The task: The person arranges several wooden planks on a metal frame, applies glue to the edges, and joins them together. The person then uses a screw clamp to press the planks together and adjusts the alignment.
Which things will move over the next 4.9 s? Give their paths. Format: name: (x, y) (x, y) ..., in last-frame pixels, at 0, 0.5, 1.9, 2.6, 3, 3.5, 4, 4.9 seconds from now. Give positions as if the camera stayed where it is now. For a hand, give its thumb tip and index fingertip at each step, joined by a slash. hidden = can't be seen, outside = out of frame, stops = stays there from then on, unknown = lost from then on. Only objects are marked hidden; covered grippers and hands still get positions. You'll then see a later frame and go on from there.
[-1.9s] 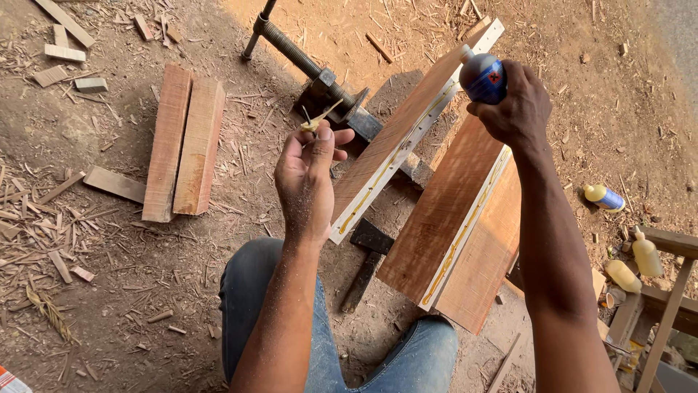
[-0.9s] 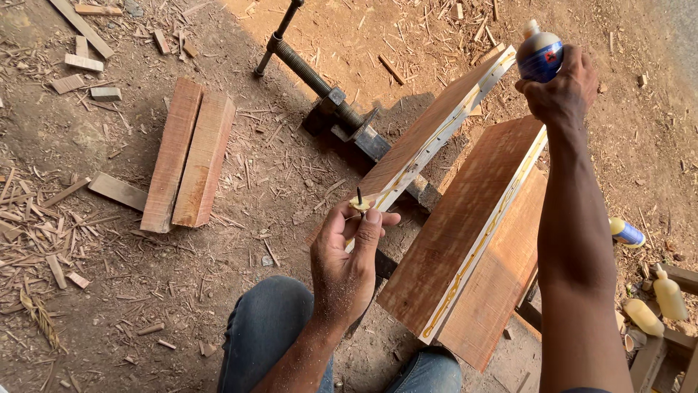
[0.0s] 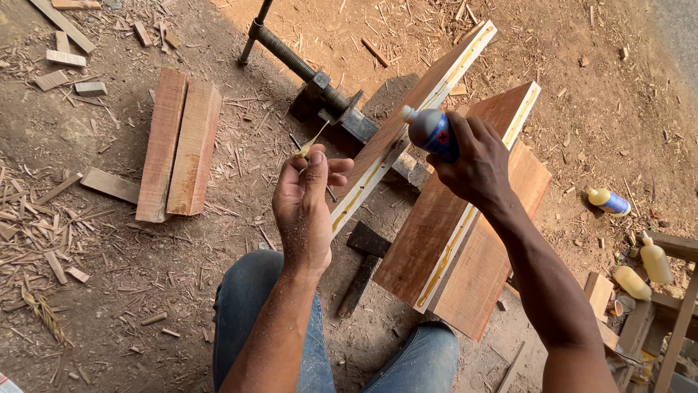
glue bottle with blue label: (433, 131) (391, 183) (378, 204) (431, 247) (431, 256) (437, 281) outside outside
small nozzle cap with pin: (304, 151) (298, 150) (275, 145) (429, 231) (433, 245) (473, 338) (495, 388) outside
left hand: (315, 154)/(325, 157) (303, 156)/(316, 156) (269, 135)/(285, 113) (436, 238)/(420, 232) (436, 253)/(426, 242) (428, 283)/(429, 270) (387, 216)/(382, 212) (400, 200)/(399, 214)
right hand: (429, 159)/(445, 114) (396, 206)/(401, 163) (364, 223)/(399, 193) (414, 253)/(432, 223) (406, 262)/(437, 232) (411, 296)/(462, 262) (485, 375)/outside (427, 353)/(448, 360)

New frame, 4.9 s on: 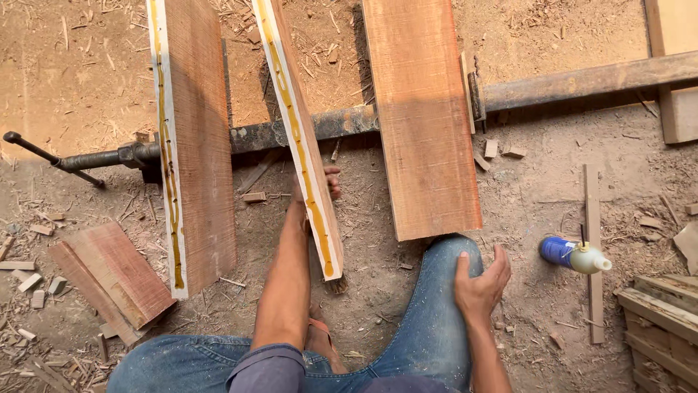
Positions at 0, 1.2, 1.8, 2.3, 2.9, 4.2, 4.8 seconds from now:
wooden plank with pale mottling: (298, 131) (332, 115) (334, 123) (337, 135) (324, 124) (339, 124) (339, 126)
left hand: (313, 149)/(336, 155) (308, 129)/(313, 171) (312, 130)/(315, 169) (314, 149)/(321, 188) (297, 130)/(300, 168) (314, 128)/(319, 164) (315, 131)/(319, 167)
right hand: (468, 253)/(500, 243) (455, 249)/(474, 234) stops

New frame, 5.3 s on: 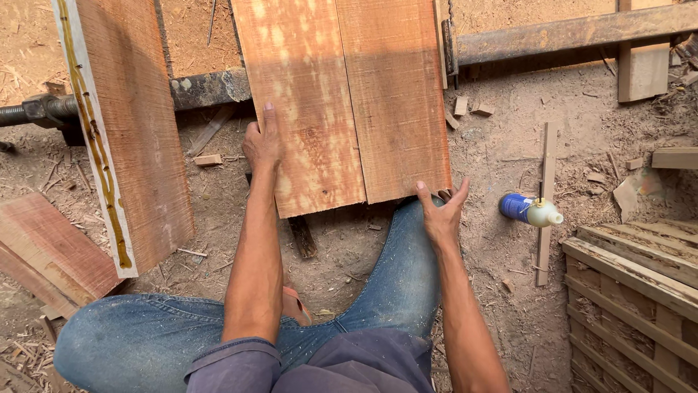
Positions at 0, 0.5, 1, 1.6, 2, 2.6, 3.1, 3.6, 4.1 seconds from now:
reddish wooden plank: (128, 118) (128, 118) (128, 118) (128, 118) (128, 118) (152, 115) (186, 92) (198, 84) (208, 86)
reddish wooden plank: (393, 72) (393, 67) (392, 71) (390, 60) (390, 58) stops
left hand: (269, 91)/(277, 127) (275, 107)/(280, 136) (279, 112)/(277, 139) (276, 111)/(281, 142) (274, 119)/(274, 133) (158, 162)/(202, 176) (166, 154)/(182, 188) (178, 157)/(192, 193) (183, 156)/(197, 188)
right hand: (418, 186)/(463, 178) (406, 178)/(444, 167) (405, 179)/(443, 167) (404, 177)/(443, 167) (408, 176)/(447, 165) (412, 170)/(454, 161) stops

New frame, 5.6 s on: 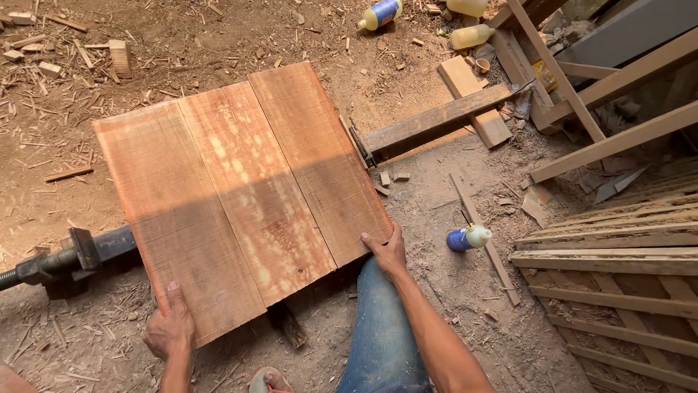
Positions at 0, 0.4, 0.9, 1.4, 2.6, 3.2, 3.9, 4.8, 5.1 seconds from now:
reddish wooden plank: (178, 218) (186, 234) (188, 242) (177, 241) (179, 217) (175, 220) (178, 222) (175, 215) (181, 221)
left hand: (174, 278)/(181, 316) (182, 296)/(179, 326) (177, 319)/(201, 336) (166, 297)/(193, 308) (166, 277)/(174, 310) (229, 316)/(235, 336) (245, 296)/(257, 297) (234, 306)/(257, 295) (236, 305)/(252, 299)
right hand: (361, 234)/(387, 219) (361, 234)/(387, 220) (362, 234)/(390, 219) (363, 236)/(390, 221) (362, 235)/(391, 220) (369, 233)/(404, 219) (351, 241)/(341, 248) (360, 245)/(341, 253) (338, 253)/(332, 259)

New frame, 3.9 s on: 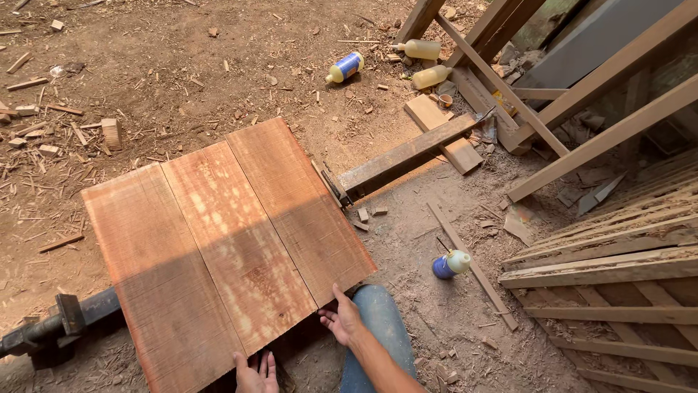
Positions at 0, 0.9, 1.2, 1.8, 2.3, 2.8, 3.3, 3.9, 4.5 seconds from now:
left hand: (231, 347)/(245, 347) (218, 359)/(244, 345) (220, 357)/(239, 350) (244, 337)/(250, 344) (244, 339)/(245, 355) (243, 338)/(248, 345) (242, 338)/(251, 340) (193, 380)/(227, 349) outside
right hand: (332, 280)/(325, 288) (341, 283)/(325, 293) (320, 293)/(316, 301) (313, 298)/(311, 305) (310, 296)/(306, 304) (308, 296)/(305, 306) (310, 297)/(307, 305) (367, 320)/(370, 298) (372, 313)/(376, 293)

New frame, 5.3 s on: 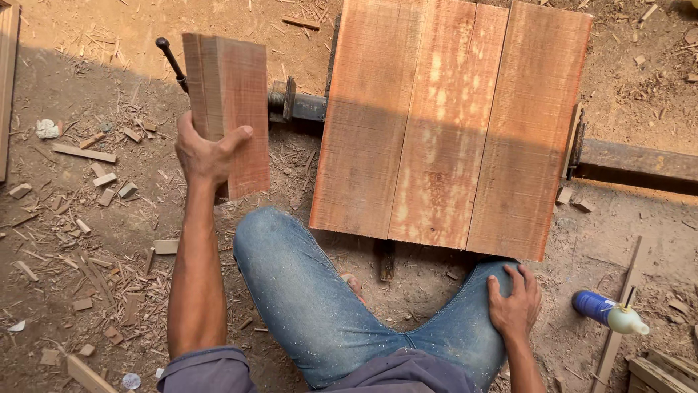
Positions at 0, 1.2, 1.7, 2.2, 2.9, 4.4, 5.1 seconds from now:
pair of short wooden blocks: (227, 115) (298, 94) (306, 81) (320, 122) (320, 122) (314, 109) (303, 118)
metal clamp screw with handle: (181, 80) (181, 80) (181, 80) (181, 80) (181, 80) (186, 95) hidden
left hand: (247, 130)/(204, 116) (325, 116)/(280, 90) (331, 100)/(270, 58) (307, 128)/(287, 106) outside/(222, 392) (148, 101)/(158, 100) (197, 74)/(202, 83)
right hand: (491, 278)/(507, 267) (490, 276)/(504, 267) (477, 295)/(500, 279) (517, 306)/(537, 295) (466, 280)/(475, 267) (279, 146)/(305, 117) (427, 235)/(440, 247)

